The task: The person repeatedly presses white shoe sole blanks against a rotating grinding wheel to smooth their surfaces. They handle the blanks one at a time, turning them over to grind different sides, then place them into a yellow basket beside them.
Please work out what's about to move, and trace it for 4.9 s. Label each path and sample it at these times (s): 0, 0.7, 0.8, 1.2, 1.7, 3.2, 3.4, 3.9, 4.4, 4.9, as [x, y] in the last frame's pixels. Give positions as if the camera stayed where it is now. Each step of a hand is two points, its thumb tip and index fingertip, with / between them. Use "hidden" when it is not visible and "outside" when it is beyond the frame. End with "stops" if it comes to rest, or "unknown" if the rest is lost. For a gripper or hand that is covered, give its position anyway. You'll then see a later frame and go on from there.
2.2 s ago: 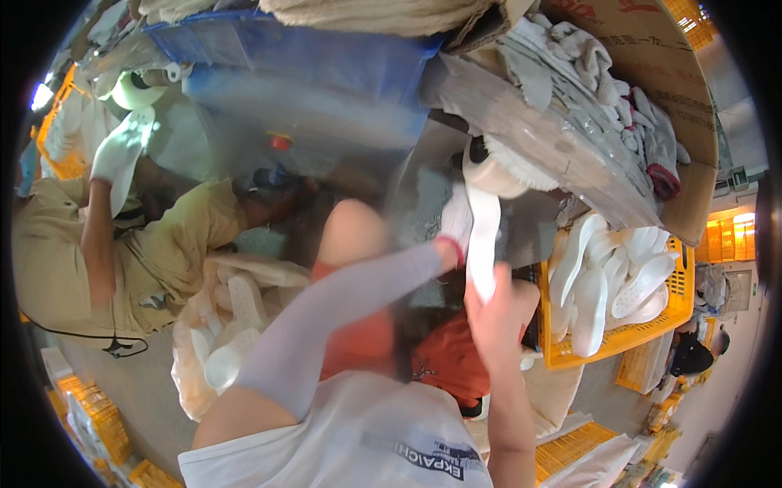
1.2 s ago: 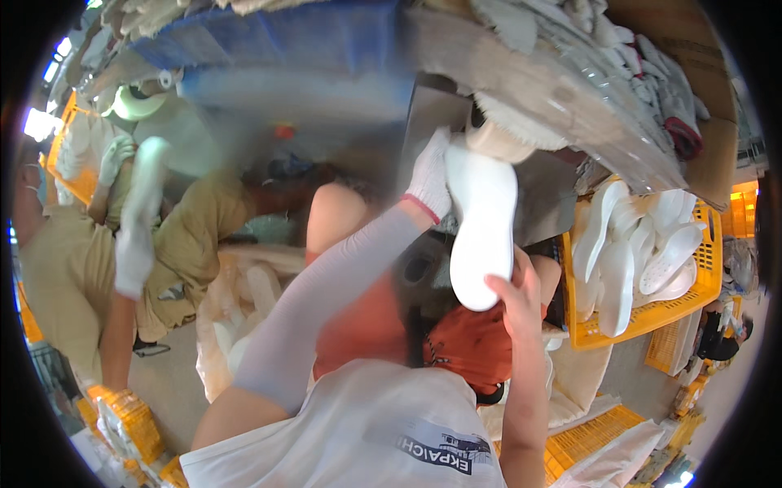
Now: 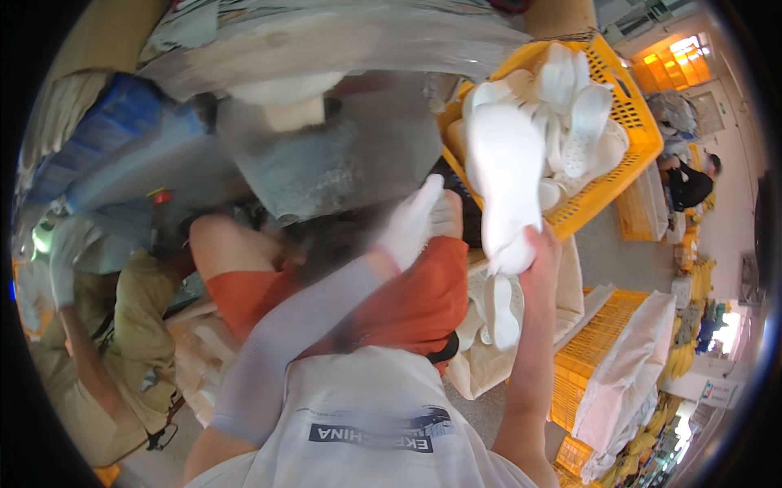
white shoe sole blank: [507, 185] [375, 230] [355, 184] [318, 181] [341, 195] [387, 142] [367, 120] [382, 149] [338, 129] [333, 168]
left hand: [431, 183]/[449, 191] [360, 195]/[375, 195] [330, 180]/[351, 176] [280, 136]/[306, 130] [316, 156]/[331, 138] [371, 149]/[369, 137] [354, 118]/[356, 114] [362, 124]/[363, 122] [305, 142]/[303, 137] [327, 150]/[335, 148]
right hand: [530, 232]/[532, 209] [400, 233]/[386, 194] [378, 222]/[373, 191] [318, 186]/[326, 170] [318, 184]/[332, 161] [402, 172]/[431, 143] [375, 131]/[396, 111] [385, 159]/[409, 129] [378, 128]/[371, 119] [335, 162]/[367, 130]

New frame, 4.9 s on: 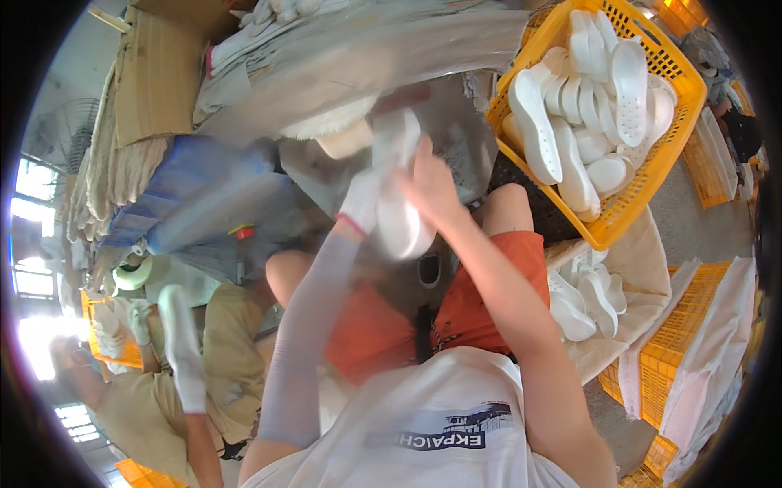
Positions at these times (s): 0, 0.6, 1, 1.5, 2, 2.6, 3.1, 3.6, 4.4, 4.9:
white shoe sole blank: [398, 183] [411, 194] [387, 161] [395, 170] [408, 181] [388, 161] [394, 166] [414, 176] [387, 201] hidden
left hand: [388, 167]/[397, 164] [400, 171]/[401, 185] [382, 142]/[389, 146] [386, 147]/[399, 141] [379, 158]/[396, 158] [368, 148]/[389, 149] [369, 143]/[389, 140] [383, 153]/[396, 142] [334, 162]/[356, 148] [500, 161]/[505, 163]
right hand: [396, 177]/[421, 142] [413, 260]/[408, 221] [361, 192]/[382, 173] [372, 207]/[384, 183] [396, 218]/[415, 198] [382, 184]/[393, 163] [384, 200]/[389, 181] [376, 175]/[386, 165] [399, 216]/[405, 185] [535, 195]/[536, 184]

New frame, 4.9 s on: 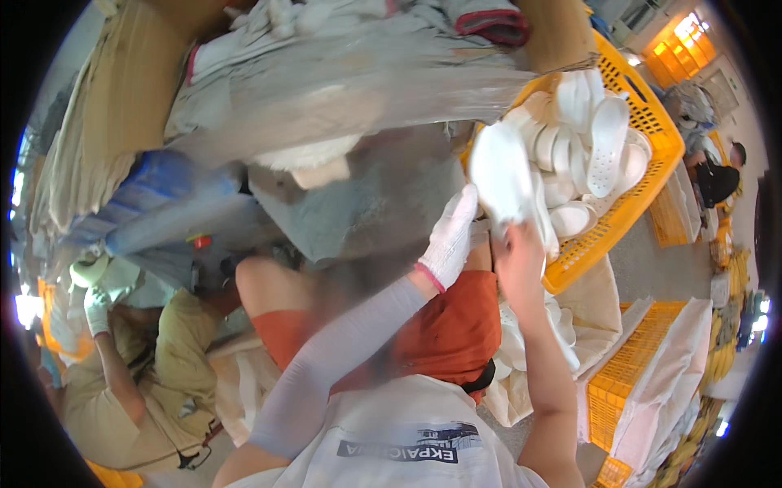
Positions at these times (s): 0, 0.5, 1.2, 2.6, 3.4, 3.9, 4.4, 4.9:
white shoe sole blank: [502, 177] [400, 172] [408, 193] [369, 232] [355, 230] [344, 227] [355, 248] [327, 233]
left hand: [469, 207]/[473, 206] [382, 159]/[392, 154] [394, 175]/[390, 170] [354, 204]/[349, 201] [356, 167]/[380, 164] [345, 170]/[358, 166] [348, 161]/[369, 158] [292, 171]/[306, 160]
right hand: [498, 240]/[500, 230] [407, 188]/[432, 161] [413, 212]/[439, 177] [372, 277]/[385, 257] [351, 202]/[356, 182] [348, 251]/[359, 227] [336, 220]/[345, 193] [353, 227]/[353, 215]

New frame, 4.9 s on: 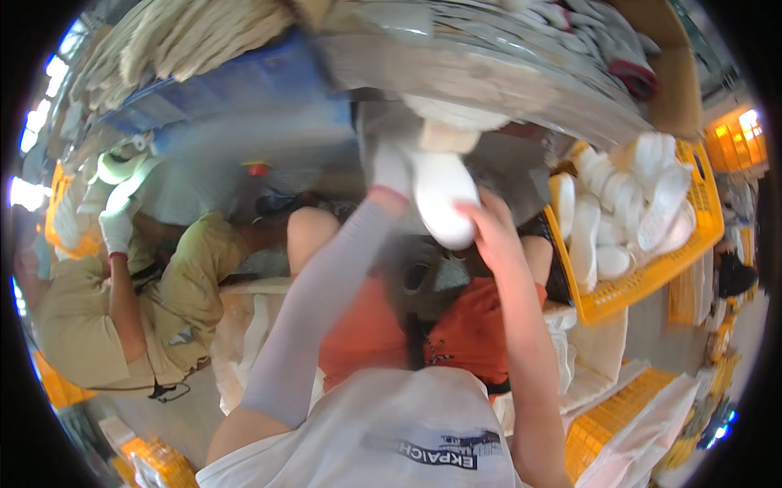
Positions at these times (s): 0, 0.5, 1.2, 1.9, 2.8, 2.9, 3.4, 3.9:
white shoe sole blank: [442, 198] [578, 338] hidden hidden hidden hidden hidden hidden
white shoe sole blank: [584, 240] [581, 232] [492, 164] [504, 180] [455, 165] [453, 166] [448, 189] [501, 216]
left hand: [391, 127]/[403, 122] [569, 284]/[567, 281] [471, 141]/[473, 137] [485, 166]/[481, 159] [439, 169]/[431, 156] [443, 171]/[434, 160] [458, 181]/[457, 176] [507, 240]/[501, 205]
right hand: [457, 201]/[452, 190] [577, 254]/[595, 243] [508, 180]/[527, 163] [528, 210]/[544, 189] [500, 158]/[497, 161] [498, 155]/[496, 155] [471, 161]/[489, 152] [502, 250]/[497, 235]

